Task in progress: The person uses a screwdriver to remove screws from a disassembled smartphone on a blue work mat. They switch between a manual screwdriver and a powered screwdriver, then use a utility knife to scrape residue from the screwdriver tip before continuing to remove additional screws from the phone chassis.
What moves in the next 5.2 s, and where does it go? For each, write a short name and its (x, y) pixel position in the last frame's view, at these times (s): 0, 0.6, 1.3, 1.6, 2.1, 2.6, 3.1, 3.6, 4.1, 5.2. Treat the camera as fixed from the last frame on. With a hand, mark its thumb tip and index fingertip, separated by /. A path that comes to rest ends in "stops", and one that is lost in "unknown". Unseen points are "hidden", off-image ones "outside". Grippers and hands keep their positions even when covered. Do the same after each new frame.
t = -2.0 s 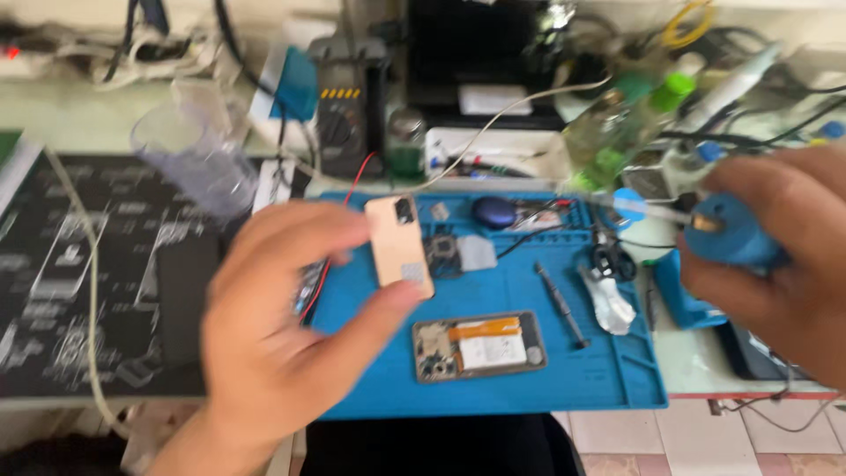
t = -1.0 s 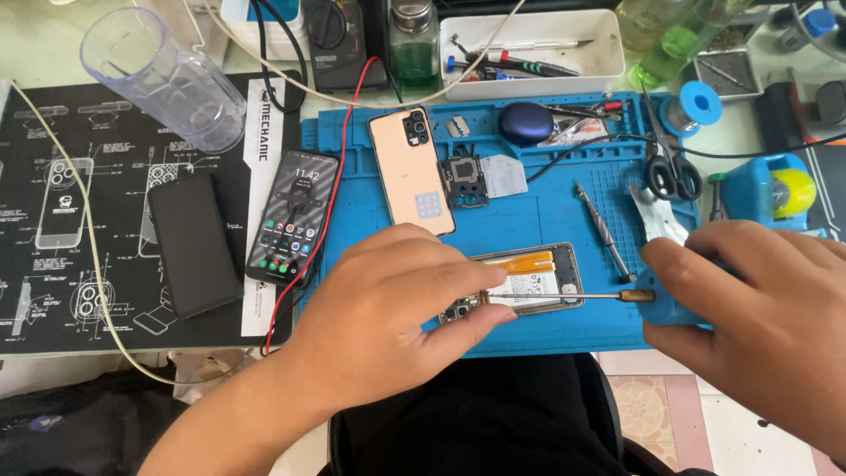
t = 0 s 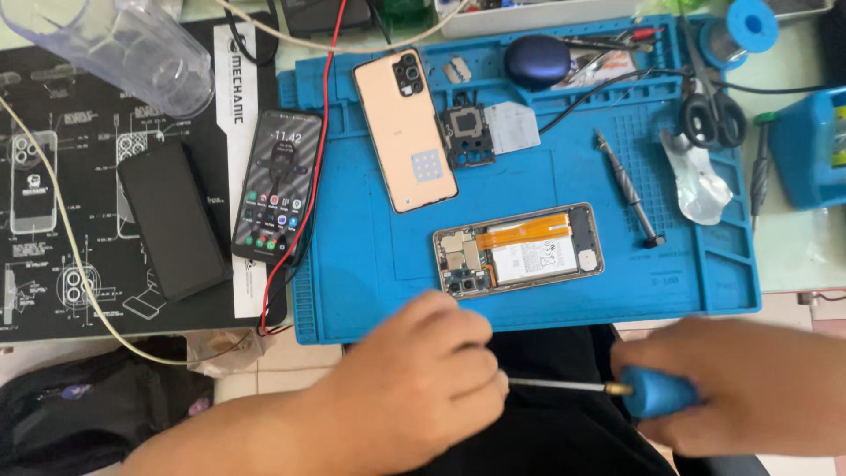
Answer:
blue electric screwdriver-style rotary tool: (661, 393) (628, 441) (587, 411) (615, 389) (624, 417) (712, 373) (743, 334) (725, 331) (722, 354) (739, 339)
left hand: (481, 413)/(491, 391) (504, 424)/(502, 417) (500, 410)/(489, 400) (350, 358)/(362, 352) (245, 321)/(221, 335) (236, 392)/(229, 398) outside/(411, 419) (489, 331)/(442, 210) (467, 324)/(424, 228) (479, 320)/(433, 227)
right hand: (642, 433)/(624, 396) (633, 467)/(630, 464) (604, 422)/(600, 419) (586, 411)/(587, 393) (610, 427)/(575, 384) (703, 401)/(669, 325) (734, 360)/(715, 289) (718, 351)/(699, 296) (719, 392)/(679, 303) (730, 371)/(706, 288)

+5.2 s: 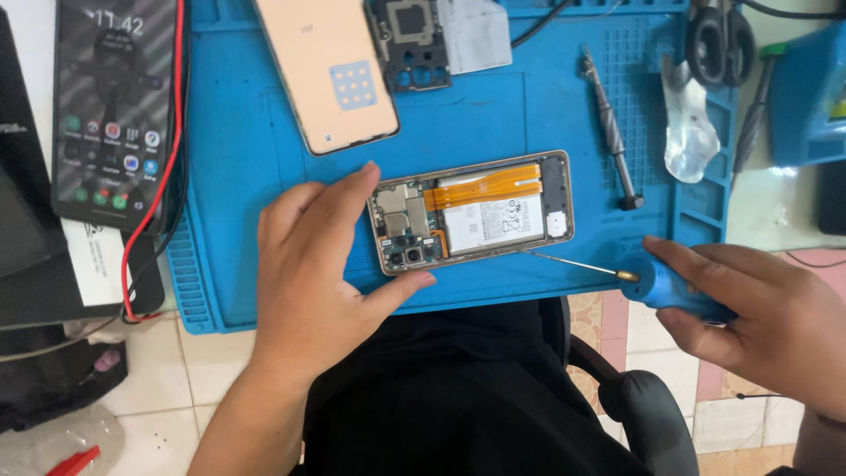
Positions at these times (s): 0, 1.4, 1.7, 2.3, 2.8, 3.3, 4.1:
blue electric screwdriver-style rotary tool: (678, 290) (662, 284) (647, 282) (660, 264) (660, 251) (646, 250) (677, 242)
left hand: (425, 280)/(369, 173) (428, 282)/(382, 175) (429, 281)/(384, 176) (428, 280)/(385, 174) (432, 280)/(387, 175) (429, 281)/(384, 176) (430, 280)/(390, 181)
right hand: (664, 318)/(656, 238) (647, 313)/(643, 248) (636, 308)/(629, 245) (654, 292)/(638, 229) (650, 276)/(636, 216) (636, 273)/(623, 218) (663, 263)/(645, 215)

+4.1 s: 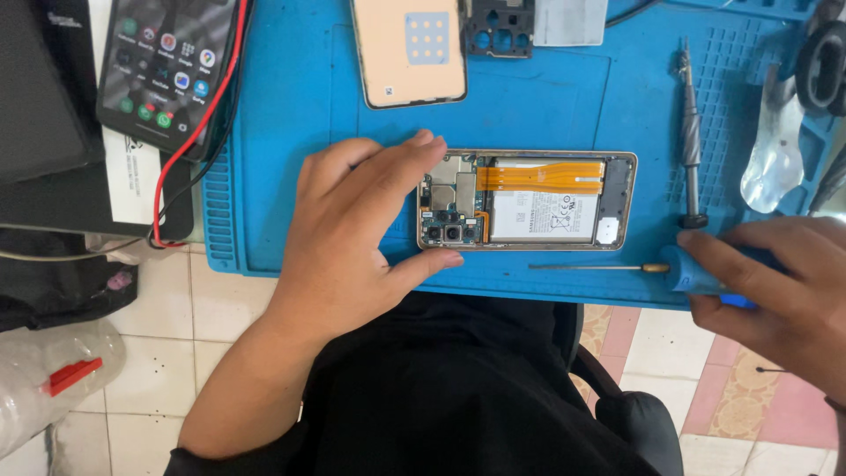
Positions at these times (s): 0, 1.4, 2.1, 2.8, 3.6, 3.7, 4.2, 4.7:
blue electric screwdriver-style rotary tool: (714, 272) (564, 387) (575, 380) (584, 372) (601, 383) (624, 376) (560, 360) (559, 331)
left hand: (454, 263)/(436, 153) (423, 400)/(403, 401) (421, 401)/(410, 404) (419, 394)/(404, 395) (421, 403)/(402, 401) (412, 373)/(392, 377) (360, 293)/(340, 299) (147, 203)/(147, 208)
right hand: (692, 291)/(686, 239) (471, 406)/(467, 394) (481, 405)/(476, 392) (484, 399)/(482, 384) (505, 402)/(503, 390) (519, 382)/(512, 366) (522, 355)/(520, 347) (525, 311)/(531, 314)

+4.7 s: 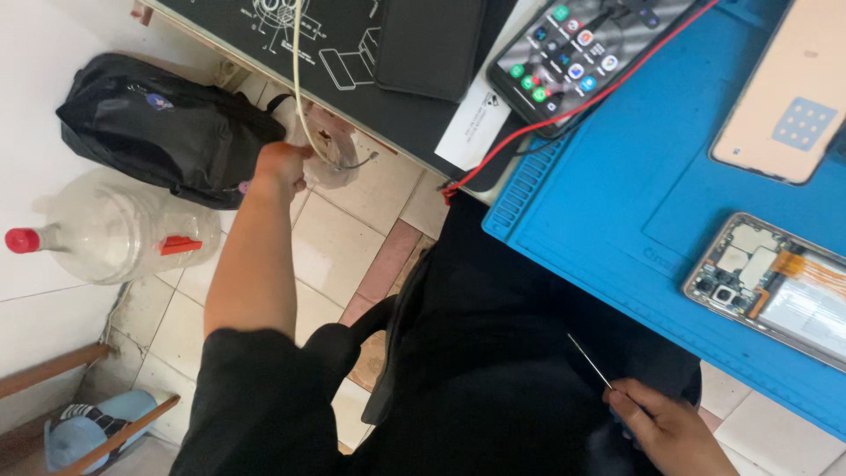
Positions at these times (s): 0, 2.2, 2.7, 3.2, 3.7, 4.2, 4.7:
blue electric screwdriver-style rotary tool: (631, 426) hidden hidden (621, 252) (625, 241) (661, 196) (558, 201)
red utility knife: hidden hidden hidden hidden outside (631, 267) (844, 250)

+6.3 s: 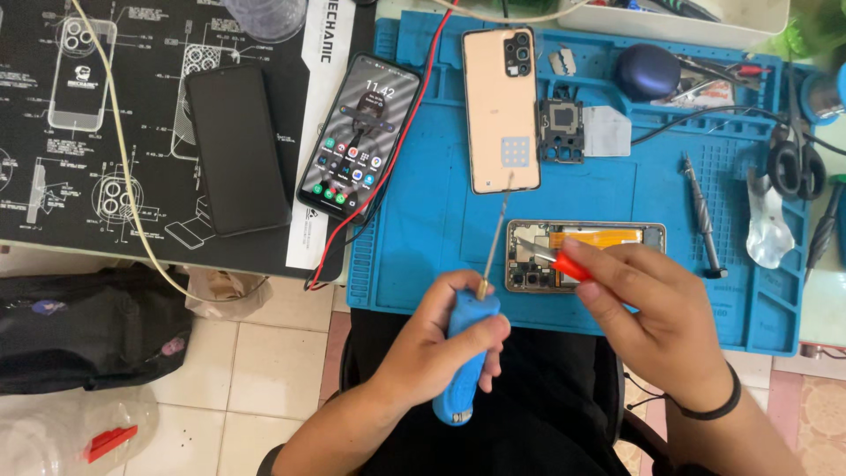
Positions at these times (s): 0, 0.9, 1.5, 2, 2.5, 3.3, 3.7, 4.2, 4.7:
blue electric screwdriver-style rotary tool: (465, 354) (466, 424) (468, 429) (483, 420) (469, 432) stops
red utility knife: (588, 275) (583, 317) (582, 354) (681, 277) (584, 343) (586, 337) (575, 346) (582, 339) (640, 320)
left hand: (498, 327)/(490, 290) (498, 391)/(502, 378) (503, 404)/(508, 381) (515, 421)/(518, 400) (502, 407)/(508, 388) (500, 410)/(507, 385) (497, 407)/(504, 385) (496, 406)/(504, 386) (503, 413)/(509, 393)
right hand: (580, 289)/(574, 240) (562, 334)/(551, 306) (572, 361)/(563, 339) (667, 305)/(669, 273) (566, 358)/(551, 332) (565, 356)/(552, 334) (558, 354)/(546, 336) (562, 352)/(552, 328) (622, 328)/(621, 299)

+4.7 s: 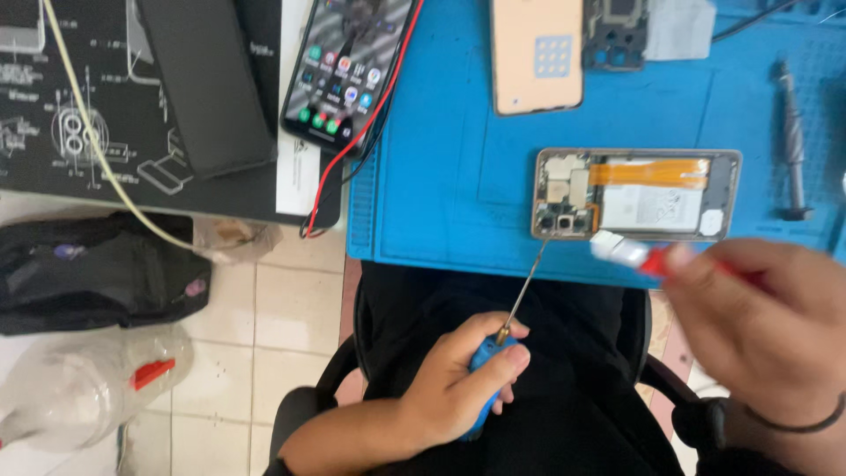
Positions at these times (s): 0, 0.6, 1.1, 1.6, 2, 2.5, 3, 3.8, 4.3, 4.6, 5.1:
blue electric screwdriver-style rotary tool: (485, 381) (489, 379) (494, 371) (497, 371) (496, 368) (481, 382) (483, 394) (483, 397) (484, 398) (487, 397) (492, 398)
red utility knife: (687, 268) (690, 233) (701, 200) (700, 181) (690, 170) (683, 128) (699, 130) stops
left hand: (522, 361)/(529, 340) (523, 364)/(531, 341) (522, 364)/(530, 342) (525, 361)/(531, 340) (522, 363)/(530, 339) (520, 360)/(529, 337) (508, 375)/(527, 359) (509, 376)/(528, 363) (516, 383)/(536, 370) (531, 383)/(550, 368) (539, 390)/(558, 371)
right hand: (662, 276)/(665, 244) (664, 250)/(668, 216) (678, 225)/(687, 194) (670, 212)/(679, 185) (680, 216)/(690, 199) (677, 140)/(666, 119) (559, 307)/(552, 297) (573, 304)/(575, 298) (580, 320)/(584, 312) (599, 323)/(604, 319) (620, 320)/(623, 322)

